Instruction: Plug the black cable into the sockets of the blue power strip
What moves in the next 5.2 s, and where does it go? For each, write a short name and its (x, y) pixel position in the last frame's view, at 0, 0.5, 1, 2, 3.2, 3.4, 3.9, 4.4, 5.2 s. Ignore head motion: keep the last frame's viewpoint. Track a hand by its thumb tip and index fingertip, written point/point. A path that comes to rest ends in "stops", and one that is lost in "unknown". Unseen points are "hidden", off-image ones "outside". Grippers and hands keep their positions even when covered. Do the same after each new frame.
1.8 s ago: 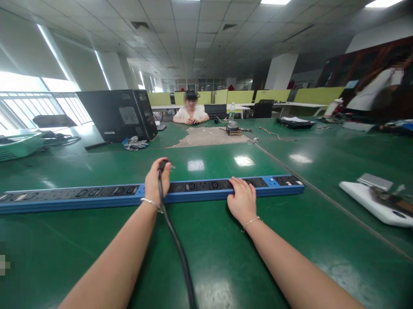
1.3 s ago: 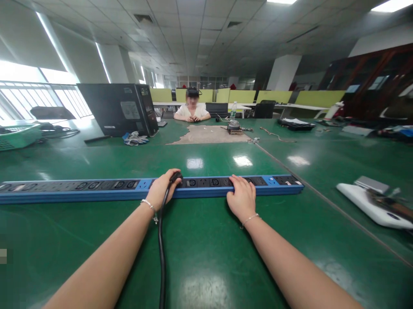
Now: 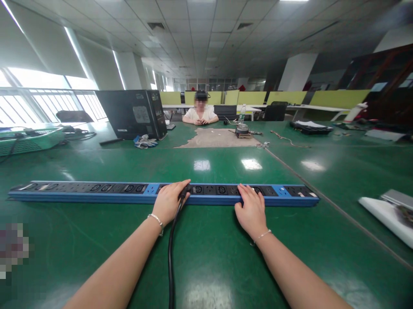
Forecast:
black power cable with plug: (170, 240) (173, 237) (172, 242) (175, 249) (176, 232) (177, 229) (161, 223) (145, 233) (139, 234)
left hand: (188, 193)/(190, 181) (189, 192)/(189, 184) (189, 192)/(190, 183) (189, 192)/(190, 182) (189, 190)/(190, 182) (189, 190)/(189, 182) (168, 171)/(165, 164) (153, 186)/(153, 178) (153, 191)/(156, 183)
right hand: (241, 201)/(237, 187) (238, 204)/(237, 187) (238, 207)/(237, 189) (238, 207)/(231, 191) (199, 199)/(200, 185) (198, 199)/(198, 186) stops

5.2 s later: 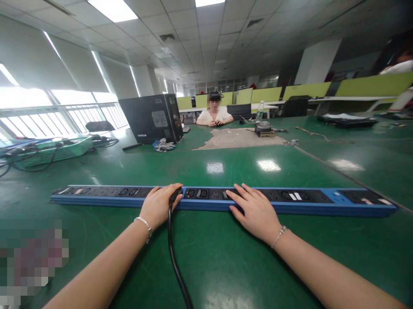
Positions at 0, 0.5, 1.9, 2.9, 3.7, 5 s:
black power cable with plug: (170, 244) (168, 242) (123, 252) (142, 249) (150, 254) (181, 249)
left hand: (181, 196)/(183, 187) (168, 185)/(167, 177) (145, 195)/(147, 186) (176, 190)/(178, 183) (180, 195)/(182, 186) (215, 193)/(215, 185)

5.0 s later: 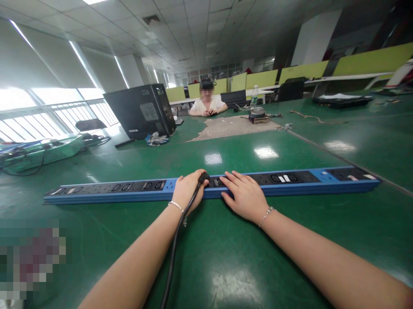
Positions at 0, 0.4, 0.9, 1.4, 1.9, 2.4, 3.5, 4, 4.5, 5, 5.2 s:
black power cable with plug: (176, 235) (177, 235) (184, 232) (186, 232) (185, 234) (202, 227) (277, 245) (329, 241) (349, 254) (351, 258) (385, 258)
left hand: (206, 181)/(207, 173) (206, 181)/(208, 173) (202, 185)/(208, 176) (203, 186)/(204, 176) (204, 187)/(204, 178) (213, 194)/(204, 177) stops
right hand: (224, 192)/(221, 178) (224, 192)/(221, 178) (206, 189)/(204, 170) (203, 182)/(203, 178) (204, 182)/(204, 176) (221, 166)/(219, 155) (261, 178)/(256, 170) (306, 158)/(304, 149) (308, 171)/(303, 165) (310, 172)/(303, 165) (351, 160)/(343, 151)

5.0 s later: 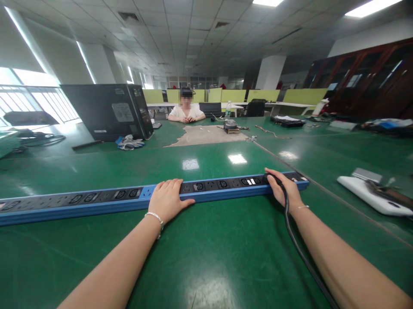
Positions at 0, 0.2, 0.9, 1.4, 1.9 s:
black power cable with plug: (294, 240) (312, 236) (309, 241) (315, 239) (298, 238)
right hand: (268, 176)/(264, 171) (292, 167)/(288, 160) (278, 176)/(274, 170) (290, 170)/(286, 164) (271, 174)/(266, 169)

